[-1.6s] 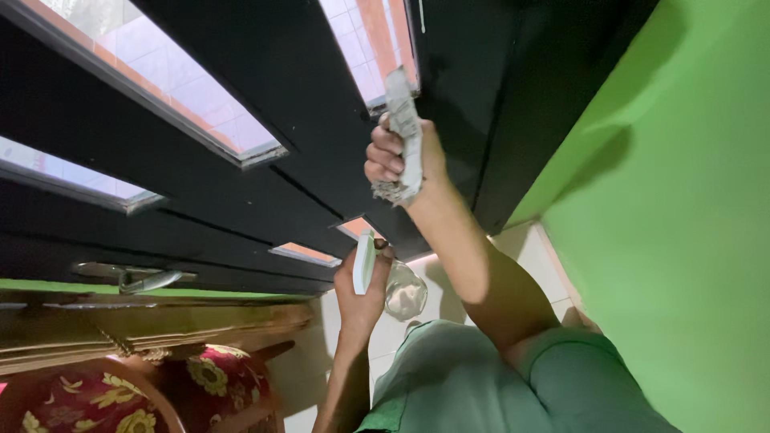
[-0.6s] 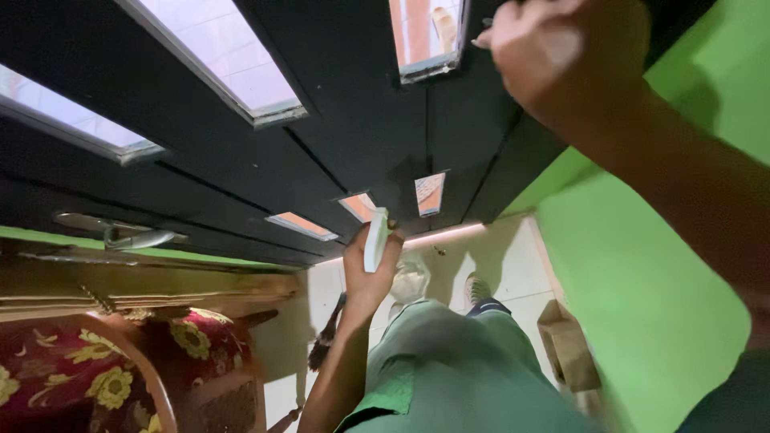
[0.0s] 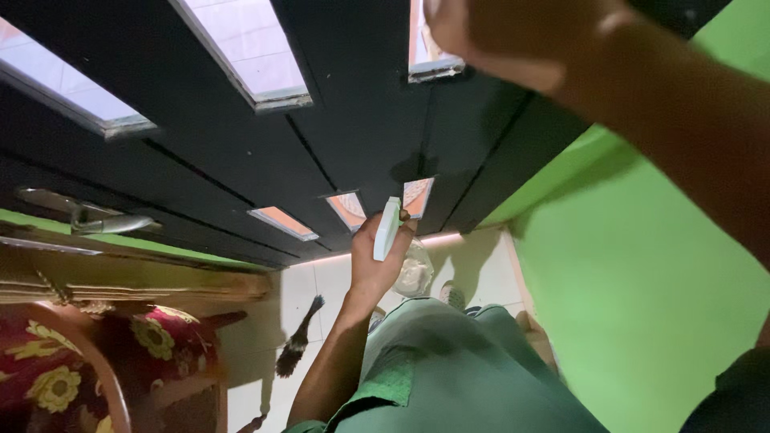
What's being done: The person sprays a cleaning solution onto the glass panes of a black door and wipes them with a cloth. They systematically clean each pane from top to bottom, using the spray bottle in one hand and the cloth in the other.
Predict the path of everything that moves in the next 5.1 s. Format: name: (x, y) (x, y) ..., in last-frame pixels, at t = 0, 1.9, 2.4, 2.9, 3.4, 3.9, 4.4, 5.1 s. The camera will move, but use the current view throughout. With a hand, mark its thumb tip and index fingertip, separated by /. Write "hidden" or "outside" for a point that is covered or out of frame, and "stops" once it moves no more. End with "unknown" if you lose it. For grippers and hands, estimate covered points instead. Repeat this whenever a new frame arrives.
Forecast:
left hand: (410, 223)/(407, 217) (398, 238)/(394, 233) (402, 233)/(398, 227) (414, 232)/(410, 225) (422, 220)/(418, 213) (421, 217)/(418, 211) (417, 221)/(416, 215) (414, 222)/(412, 219)

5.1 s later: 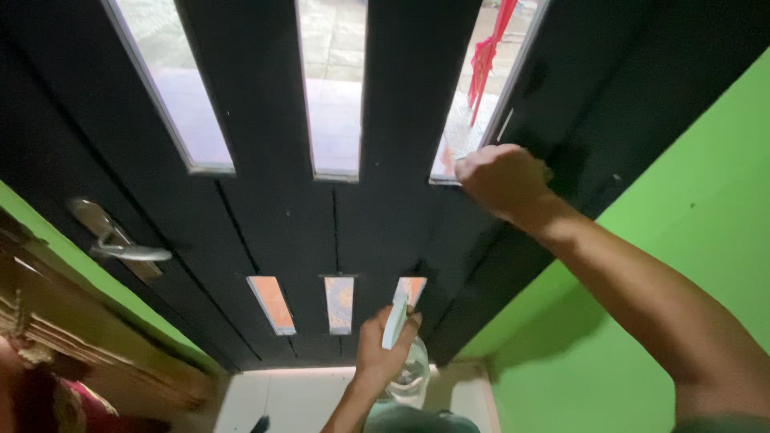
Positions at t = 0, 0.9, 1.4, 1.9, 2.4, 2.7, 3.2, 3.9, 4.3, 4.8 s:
clear spray bottle with white trigger head: (404, 349) (408, 354) (409, 358) (393, 379) (389, 377) (389, 377) (383, 376) (370, 383) (378, 382) (381, 377)
dirty grey-white cloth: hidden hidden (447, 242) (455, 217) (474, 210) (475, 206) (470, 190) (464, 200) (470, 221) (472, 215)
left hand: (418, 317)/(415, 315) (420, 321)/(416, 316) (419, 324)/(417, 322) (399, 346)/(397, 339) (391, 346)/(392, 341) (393, 346)/(392, 339) (383, 347)/(383, 343) (370, 347)/(369, 343) (379, 346)/(375, 338) (385, 346)/(384, 338)
right hand: (464, 166)/(467, 162) (467, 166)/(478, 168) (457, 202)/(441, 231) (461, 200)/(450, 205) (480, 189)/(467, 201) (485, 179)/(472, 194) (472, 177)/(470, 184) (464, 179)/(462, 188) (494, 180)/(471, 211) (492, 179)/(479, 214)

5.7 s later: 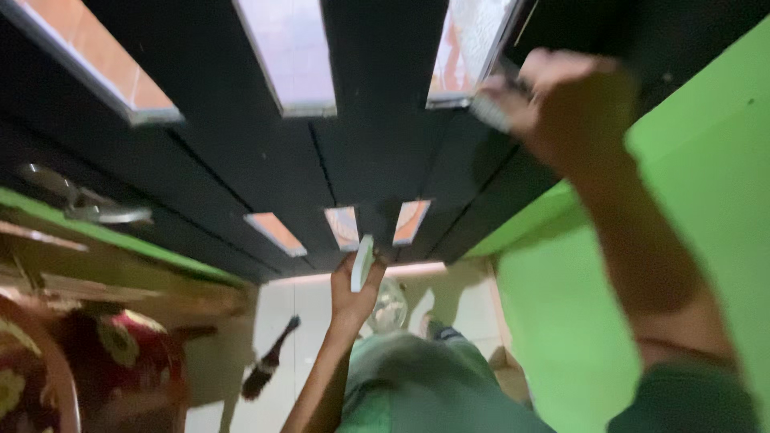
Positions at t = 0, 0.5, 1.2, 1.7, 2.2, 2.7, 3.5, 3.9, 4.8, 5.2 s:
clear spray bottle with white trigger head: (379, 290) (392, 282) (391, 276) (391, 278) (389, 273) (406, 266) (403, 267) (401, 265) (399, 245) (404, 266)
dirty grey-white cloth: (493, 108) hidden hidden hidden (463, 98) (476, 81) (481, 78) (474, 89) (489, 101) (458, 202)
left hand: (381, 261)/(379, 255) (400, 260)/(397, 252) (396, 254)/(393, 250) (397, 253)/(395, 249) (394, 248)/(390, 244) (413, 239)/(409, 233) (409, 239)/(406, 232) (407, 235)/(405, 232) (408, 217)/(403, 213) (416, 239)/(414, 227)

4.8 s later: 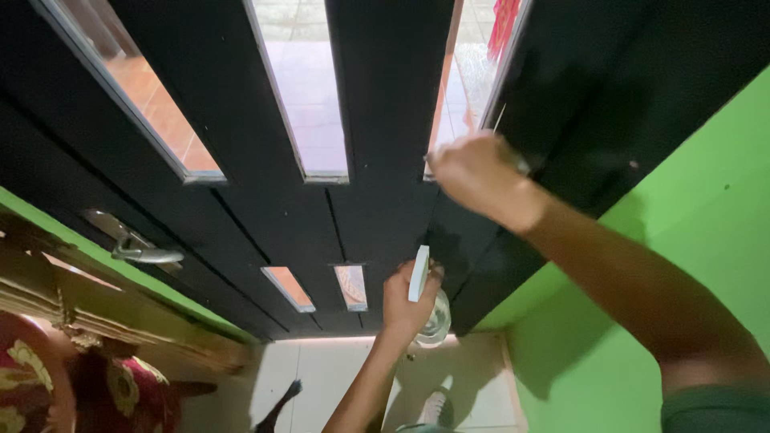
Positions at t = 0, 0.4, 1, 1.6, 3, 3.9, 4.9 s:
clear spray bottle with white trigger head: (427, 301) (432, 323) (452, 341) (466, 337) (423, 322) (417, 323) (425, 338)
dirty grey-white cloth: (519, 164) (486, 260) (474, 266) (485, 297) (464, 215) (459, 219) (466, 199)
left hand: (437, 271)/(432, 268) (445, 294)/(442, 283) (472, 320)/(471, 307) (483, 331)/(487, 313) (439, 310)/(440, 298) (429, 313)/(429, 305) (436, 319)/(437, 314)
right hand: (440, 164)/(446, 165) (483, 238)/(484, 237) (478, 273)/(469, 260) (484, 298)/(485, 271) (477, 176)/(482, 166) (467, 186)/(466, 179) (486, 161)/(487, 153)

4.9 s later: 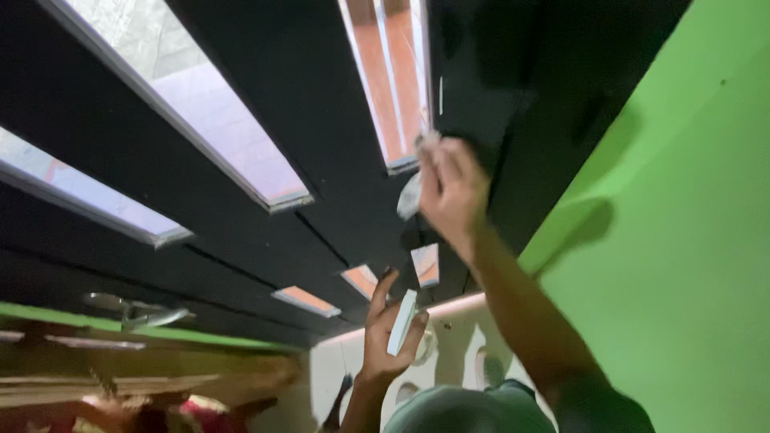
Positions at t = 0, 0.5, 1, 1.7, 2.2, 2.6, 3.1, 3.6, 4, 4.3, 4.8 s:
clear spray bottle with white trigger head: (411, 332) (408, 322) (408, 326) (416, 326) (410, 330) (414, 319) (425, 310) stops
dirty grey-white cloth: (413, 190) (428, 205) (426, 206) (406, 216) (421, 210) (444, 192) (441, 255) (435, 253) (441, 251) (442, 244) (430, 244)
left hand: (419, 311)/(419, 304) (420, 308)/(418, 300) (419, 309)/(418, 300) (424, 308)/(425, 302) (417, 309)/(419, 303) (424, 303)/(424, 294) (439, 288)/(437, 290) (432, 287)/(434, 282) (437, 292)/(437, 284) (443, 296)/(440, 287) (443, 304)/(440, 285)
right hand: (424, 144)/(423, 134) (431, 148)/(431, 137) (436, 151)/(435, 146) (398, 159)/(388, 153) (407, 155)/(400, 148) (450, 158)/(444, 151) (459, 219)/(455, 212) (450, 253)/(448, 236) (446, 273)/(434, 251) (455, 233)/(434, 242) (459, 233)/(428, 240)

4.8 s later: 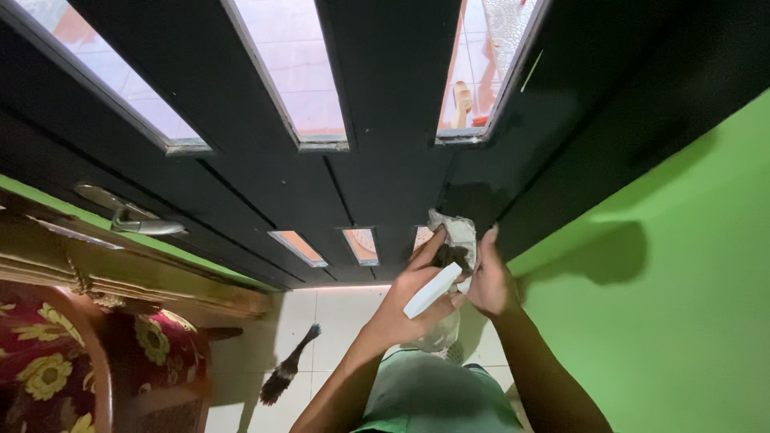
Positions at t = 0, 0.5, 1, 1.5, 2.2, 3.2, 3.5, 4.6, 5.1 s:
clear spray bottle with white trigger head: (436, 313) (435, 314) (429, 322) (417, 319) (418, 310) (416, 317) (417, 317) (411, 319) (412, 321)
dirty grey-white cloth: (457, 241) (467, 236) (480, 133) (536, 66) (523, 57) (484, 2) (528, 30) (456, 119) (457, 139)
left hand: (458, 307)/(460, 286) (455, 307)/(458, 292) (451, 307)/(454, 293) (435, 304)/(438, 285) (431, 299)/(436, 287) (435, 300)/(439, 285) (435, 299)/(435, 283) (431, 305)/(429, 288) (425, 305)/(427, 291)
right hand: (488, 237)/(452, 235) (465, 236)/(469, 230) (505, 119)/(494, 115) (496, 114)/(489, 102) (465, 102)/(468, 94) (479, 55)/(481, 50) (480, 83)/(478, 80) (472, 112)/(478, 111) (462, 148)/(473, 142)

